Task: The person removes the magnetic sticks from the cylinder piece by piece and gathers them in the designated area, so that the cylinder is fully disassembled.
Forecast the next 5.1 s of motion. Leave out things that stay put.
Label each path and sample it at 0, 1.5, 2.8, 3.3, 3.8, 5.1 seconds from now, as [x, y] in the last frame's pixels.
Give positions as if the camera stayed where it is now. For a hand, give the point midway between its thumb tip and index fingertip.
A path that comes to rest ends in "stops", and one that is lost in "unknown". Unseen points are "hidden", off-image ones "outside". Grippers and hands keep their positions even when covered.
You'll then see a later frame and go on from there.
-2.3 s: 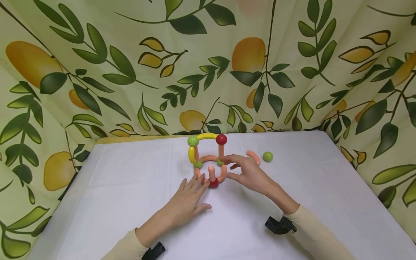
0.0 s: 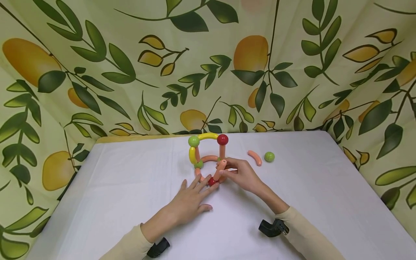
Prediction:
straight pink magnetic stick: [220, 170] [225, 168] [264, 152] [282, 152] [284, 156] [286, 159]
right hand: [220, 170] [226, 165] [266, 148] [285, 148] [288, 152] [291, 148]

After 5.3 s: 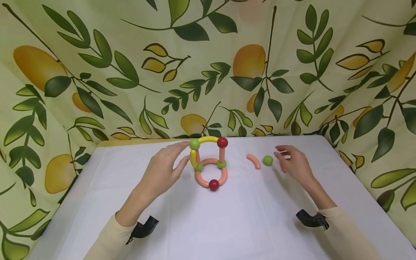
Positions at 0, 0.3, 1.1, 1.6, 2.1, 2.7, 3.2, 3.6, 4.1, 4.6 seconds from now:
magnetic stick and ball structure: [209, 163] [209, 163] [209, 163] [209, 163] [210, 163] [211, 164] [215, 165] [217, 164] stops
curved yellow magnetic stick: [193, 158] [193, 158] [193, 158] [193, 158] [193, 158] [197, 164] [204, 168] [211, 169] [214, 169] [215, 169]
left hand: [192, 152] [184, 139] [189, 139] [194, 140] [198, 142] [200, 147] [204, 152] [208, 156] [204, 153] [205, 139]
right hand: [280, 152] [262, 157] [229, 169] [221, 173] [218, 173] [221, 174] [229, 171] [233, 169] stops

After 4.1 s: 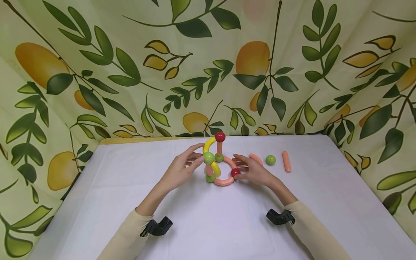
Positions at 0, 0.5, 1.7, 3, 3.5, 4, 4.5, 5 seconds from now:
magnetic stick and ball structure: [220, 162] [219, 162] [218, 166] [217, 173] stops
curved yellow magnetic stick: [216, 168] [217, 168] [222, 174] [223, 182] stops
curved yellow magnetic stick: [207, 144] [207, 144] [204, 154] [204, 158] stops
left hand: [205, 152] [207, 138] [215, 137] [201, 147] [212, 175] [219, 181] stops
right hand: [236, 167] [234, 165] [232, 167] [239, 167] [231, 177] [224, 183] stops

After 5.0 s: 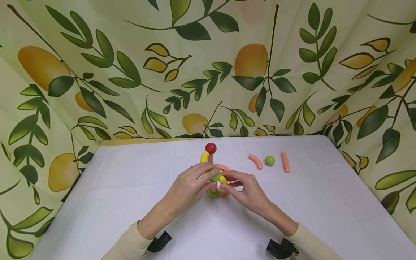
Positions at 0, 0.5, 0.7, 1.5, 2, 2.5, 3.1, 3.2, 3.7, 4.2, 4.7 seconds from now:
curved yellow magnetic stick: [223, 180] [223, 182] [224, 182] [274, 161] [294, 159] [300, 161] stops
left hand: [219, 181] [219, 180] [219, 179] [220, 179] [219, 178] [220, 179] [221, 178] [220, 178] [217, 175] [209, 160] [202, 149]
right hand: [222, 183] [223, 180] [224, 180] [276, 157] [297, 155] [304, 158] [306, 159] [306, 159] [304, 155] [283, 155] [256, 165]

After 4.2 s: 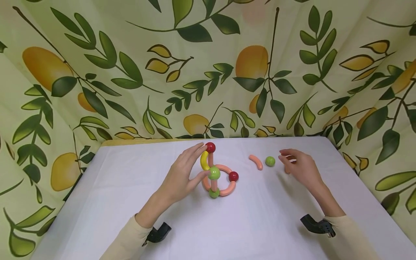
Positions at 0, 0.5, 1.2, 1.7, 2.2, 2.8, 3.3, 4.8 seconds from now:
curved yellow magnetic stick: [203, 160] [203, 160] [203, 160] [204, 161] [204, 164] [207, 171] [211, 172] [211, 172]
left hand: [210, 160] [203, 149] [207, 142] [208, 147] [208, 152] [207, 158] [206, 161] [210, 168]
right hand: [284, 156] [256, 165] [236, 173] [230, 175] [230, 174] [229, 173] [229, 169] [234, 172]

